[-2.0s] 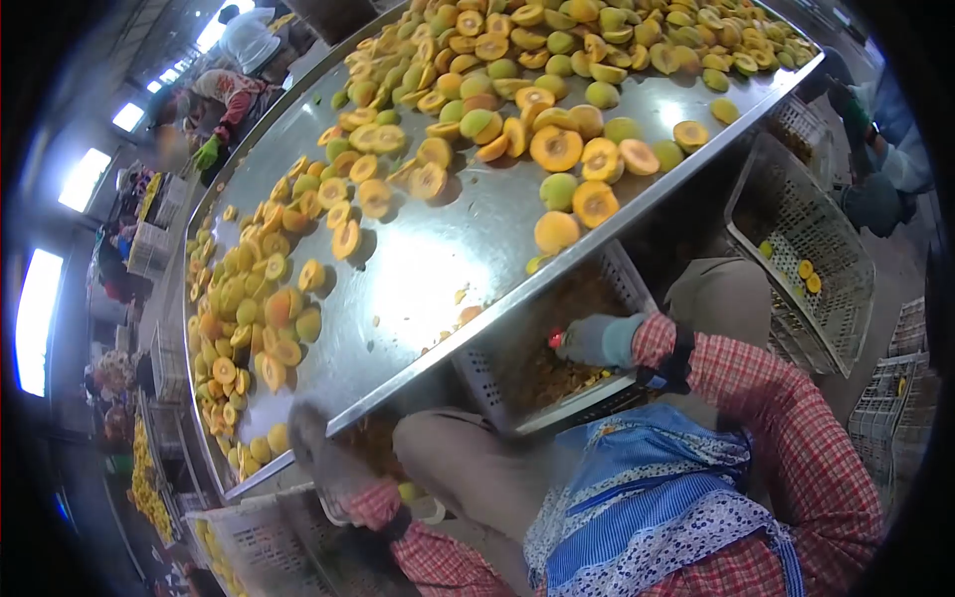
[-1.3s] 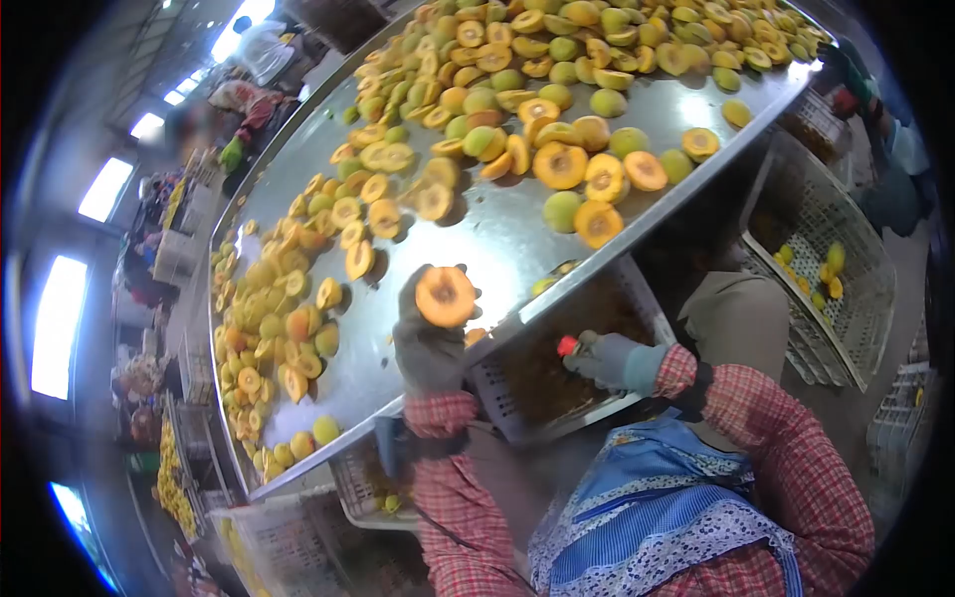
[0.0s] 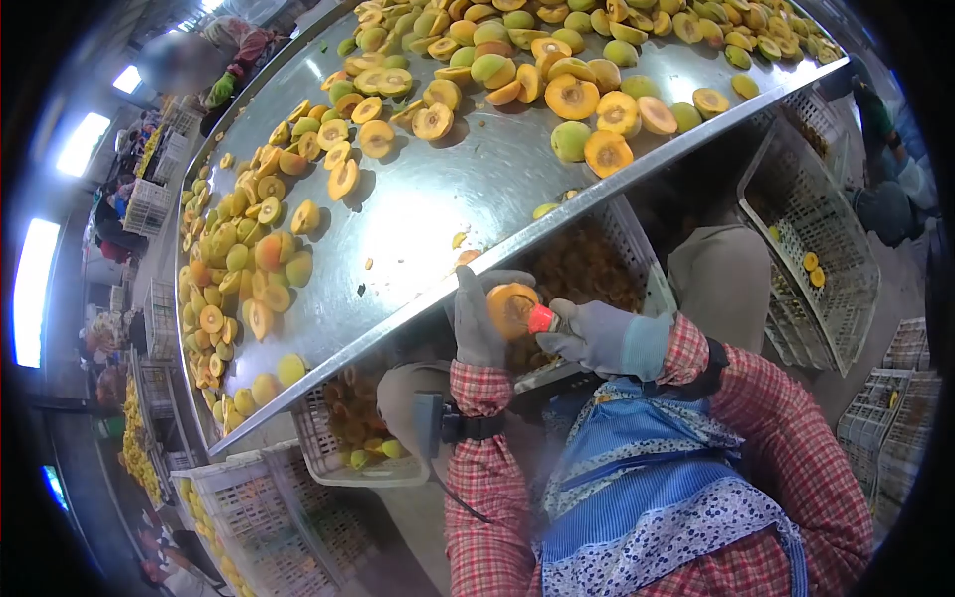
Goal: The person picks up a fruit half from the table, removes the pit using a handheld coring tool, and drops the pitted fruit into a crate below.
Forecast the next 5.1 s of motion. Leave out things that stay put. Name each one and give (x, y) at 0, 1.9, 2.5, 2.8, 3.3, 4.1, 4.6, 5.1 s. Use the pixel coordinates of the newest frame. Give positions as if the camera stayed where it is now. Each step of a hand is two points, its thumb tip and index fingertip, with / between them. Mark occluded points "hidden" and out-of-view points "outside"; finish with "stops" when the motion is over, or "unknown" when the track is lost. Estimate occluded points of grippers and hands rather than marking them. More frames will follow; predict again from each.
red-collared coring tool: (542, 319) (573, 305) (568, 314) (567, 312) (583, 287) (526, 309) (532, 313) (532, 322)
orange peach half: (510, 309) (376, 410) hidden hidden hidden hidden hidden hidden
green-skinned peach half: (571, 142) (571, 142) (571, 142) (571, 142) (495, 145) (491, 300) (503, 289) (512, 296)
left hand: (466, 270)/(518, 276) (341, 414)/(374, 375) (358, 325)/(337, 323) (432, 211)/(411, 174) (504, 144)/(502, 124) (470, 301)/(483, 260) (449, 279)/(495, 256) (463, 271)/(512, 262)
right hand: (541, 341)/(547, 325) (575, 323)/(583, 325) (593, 350)/(583, 341) (597, 353)/(582, 336) (590, 313)/(594, 317) (523, 339)/(533, 331) (534, 340)/(539, 335) (536, 348)/(540, 343)

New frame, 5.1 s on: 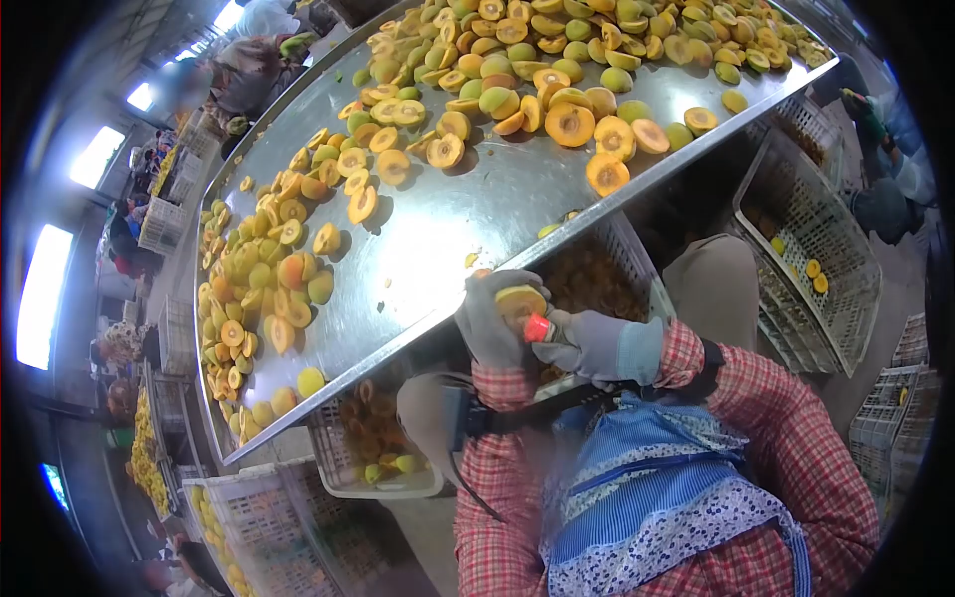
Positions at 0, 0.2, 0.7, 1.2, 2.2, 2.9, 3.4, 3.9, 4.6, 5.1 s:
red-collared coring tool: (537, 328) (540, 331) (541, 333) (538, 339) (564, 286) (573, 303) (579, 315) (578, 315) (580, 299) (575, 300)
green-skinned peach half: (519, 306) (524, 311) (528, 311) (530, 320) (468, 363) (499, 351) (350, 478) hidden hidden hidden
yellow-orange peach half: (361, 204) (361, 204) (361, 204) (361, 204) (361, 204) (361, 204) (361, 204) (361, 204) (496, 288) (553, 313)
left hand: (475, 284)/(518, 276) (486, 267)/(537, 289) (471, 279)/(538, 293) (472, 291)/(533, 304) (464, 348)/(463, 335) (477, 346)/(466, 342) (336, 480)/(325, 483) (351, 215)/(336, 218) (504, 282)/(483, 265) (534, 310)/(540, 295)
right hand: (541, 351)/(546, 349) (543, 353)/(549, 362) (540, 352)/(548, 364) (539, 355)/(551, 379) (573, 303)/(575, 324) (586, 272)/(588, 267) (583, 334)/(593, 334) (581, 338)/(593, 329) (577, 325)/(581, 320) (560, 330)/(563, 305)

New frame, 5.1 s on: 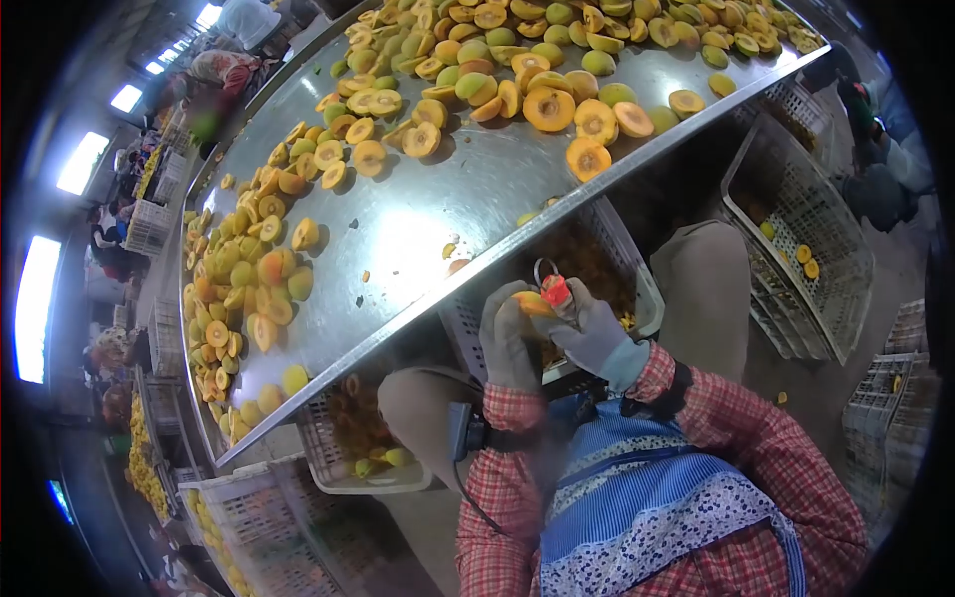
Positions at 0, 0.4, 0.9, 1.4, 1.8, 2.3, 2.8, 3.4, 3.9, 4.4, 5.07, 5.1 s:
red-collared coring tool: (555, 291) (564, 267) (545, 314) (538, 325) (540, 330) (543, 329) (573, 301) (563, 308) (559, 302) (552, 289) (531, 317) (532, 317)
yellow-orange peach half: (533, 304) (522, 296) (524, 301) (521, 304) (524, 303) (527, 302) (504, 309) hidden hidden hidden hidden hidden
yellow-orange peach half: (421, 140) (421, 140) (421, 140) (421, 140) (421, 140) (421, 140) (421, 140) (421, 140) (432, 137) (444, 253) (496, 307) (497, 308)
left hand: (512, 302)/(519, 285) (518, 293)/(520, 285) (484, 306)/(511, 280) (485, 295)/(505, 276) (481, 281)/(516, 278) (478, 274)/(529, 279) (458, 297)/(489, 290) (316, 373)/(300, 359) (448, 149)/(425, 131) (390, 254)/(431, 220) (458, 306)/(481, 271) (459, 307)/(481, 272)
right hand: (539, 322)/(543, 296) (557, 287)/(558, 293) (543, 331)/(561, 320) (542, 348)/(550, 330) (544, 350)/(550, 331) (543, 347)/(552, 347) (582, 311)/(586, 345) (565, 332)/(573, 319) (578, 320)/(573, 315) (558, 315)/(560, 314) (533, 344)/(546, 336) (532, 344)/(545, 337)

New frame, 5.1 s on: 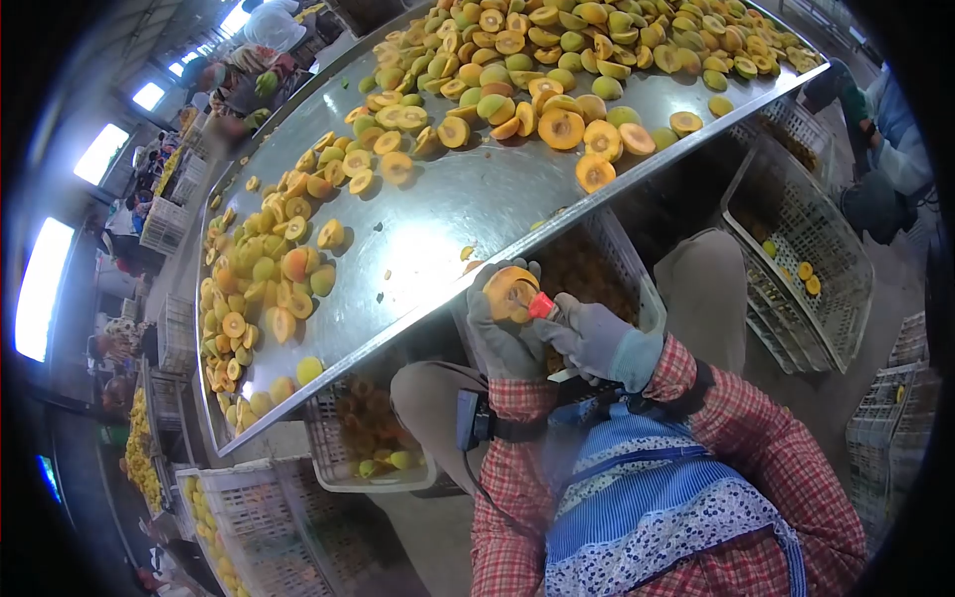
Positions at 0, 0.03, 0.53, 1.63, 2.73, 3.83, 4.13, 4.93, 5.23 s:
red-collared coring tool: (542, 306) (542, 307) (540, 321) (533, 318) (536, 320) (574, 275) (558, 324) (555, 320) (552, 298)
yellow-orange peach half: (510, 294) (511, 295) (518, 304) (508, 303) (525, 300) (476, 334) (352, 435) hidden hidden
red-blushed peach half: (295, 264) (295, 264) (295, 264) (295, 264) (295, 264) (295, 264) (295, 264) (367, 215) (410, 243)
left hand: (478, 290)/(499, 263) (478, 291)/(498, 265) (494, 301)/(511, 277) (486, 288)/(516, 277) (500, 288)/(520, 291) (445, 319)/(476, 310) (332, 425)/(312, 420) (381, 227)/(362, 202) (373, 253)/(404, 219)
right hand: (543, 329)/(554, 326) (542, 329)/(554, 326) (540, 344)/(552, 335) (535, 344)/(540, 317) (536, 335)/(538, 336) (581, 295)/(590, 290) (576, 345)/(571, 330) (574, 340)/(570, 334) (560, 318)/(562, 318)

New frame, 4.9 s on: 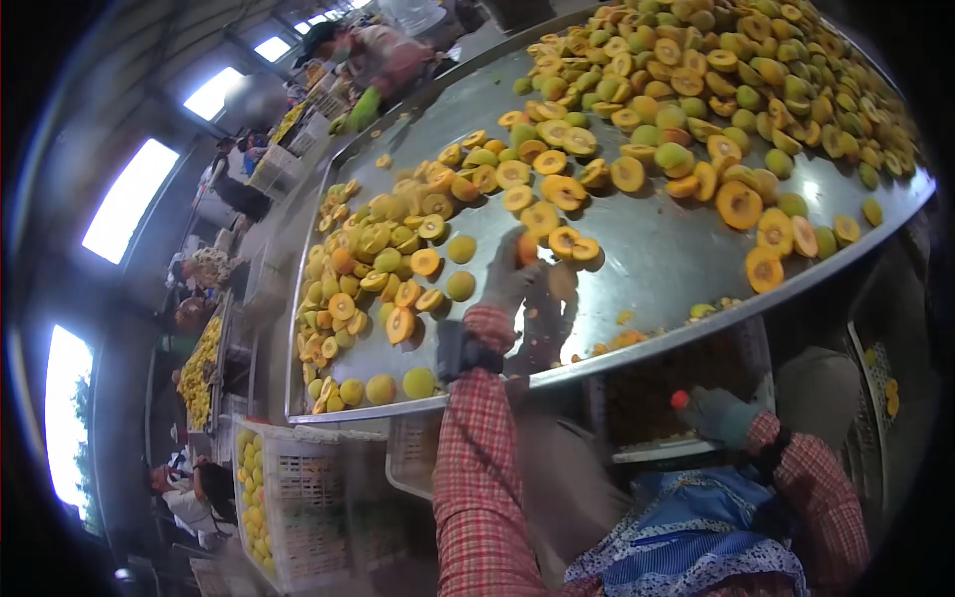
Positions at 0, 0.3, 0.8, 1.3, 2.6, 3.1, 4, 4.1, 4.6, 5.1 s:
red-collared coring tool: (680, 400) (694, 391) (693, 415) (687, 411) (689, 408) (673, 421) (663, 406) stops
red-blushed peach half: (527, 248) (593, 319) (639, 375) (664, 396) (669, 396) (665, 404) (653, 388) (656, 387) (663, 391) (664, 389)
left hand: (541, 265)/(523, 230) (551, 320)/(586, 284) (589, 371)/(630, 345) (638, 387)/(657, 355) (653, 387)/(669, 369) (631, 371)/(664, 375) (629, 374)/(630, 364) (638, 374)/(637, 368) (647, 367)/(659, 368) (639, 366)/(647, 365)
right hand: (692, 426)/(689, 417) (696, 415)/(696, 411) (694, 434)/(693, 436) (685, 435)/(691, 433) (682, 433)/(687, 422) (671, 440)/(675, 430) (662, 423)/(662, 422) stops

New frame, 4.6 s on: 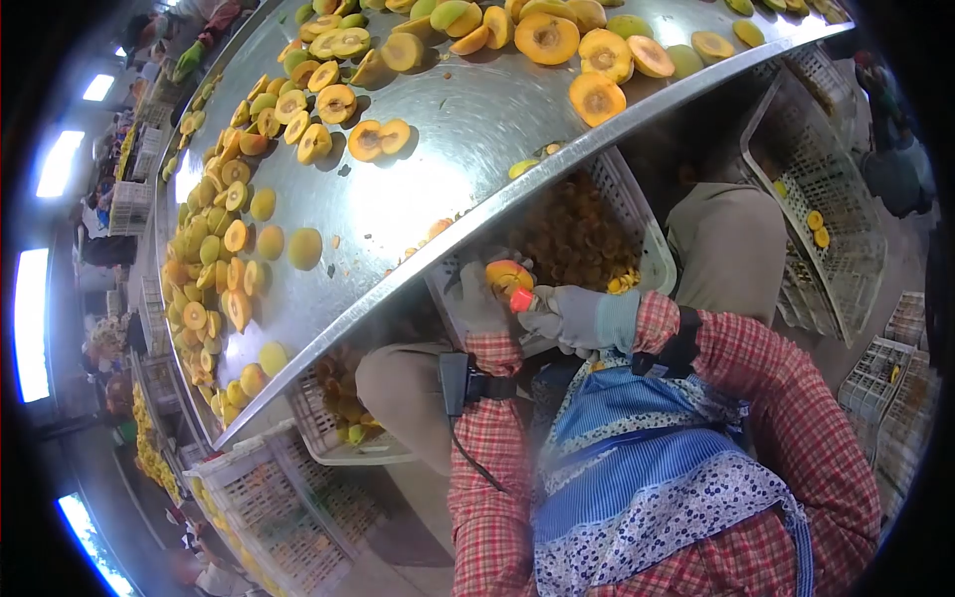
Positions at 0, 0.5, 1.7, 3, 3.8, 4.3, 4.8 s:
red-collared coring tool: (521, 300) (520, 299) (519, 293) (526, 294) (516, 302) (539, 211) (528, 241)
red-blushed peach half: (509, 279) (507, 277) (505, 273) (514, 273) (505, 278) (480, 287) (309, 417)
left hand: (480, 257)/(496, 253) (465, 260)/(479, 254) (472, 268)/(476, 263) (480, 255)/(498, 256) (453, 265)/(500, 251) (494, 282)/(465, 280) (309, 431)/(283, 432)
right hand: (524, 319)/(529, 319) (524, 319)/(531, 319) (519, 314)/(531, 321) (528, 313)/(531, 319) (519, 313)/(535, 337) (522, 249)/(540, 272) (538, 263)/(552, 274)

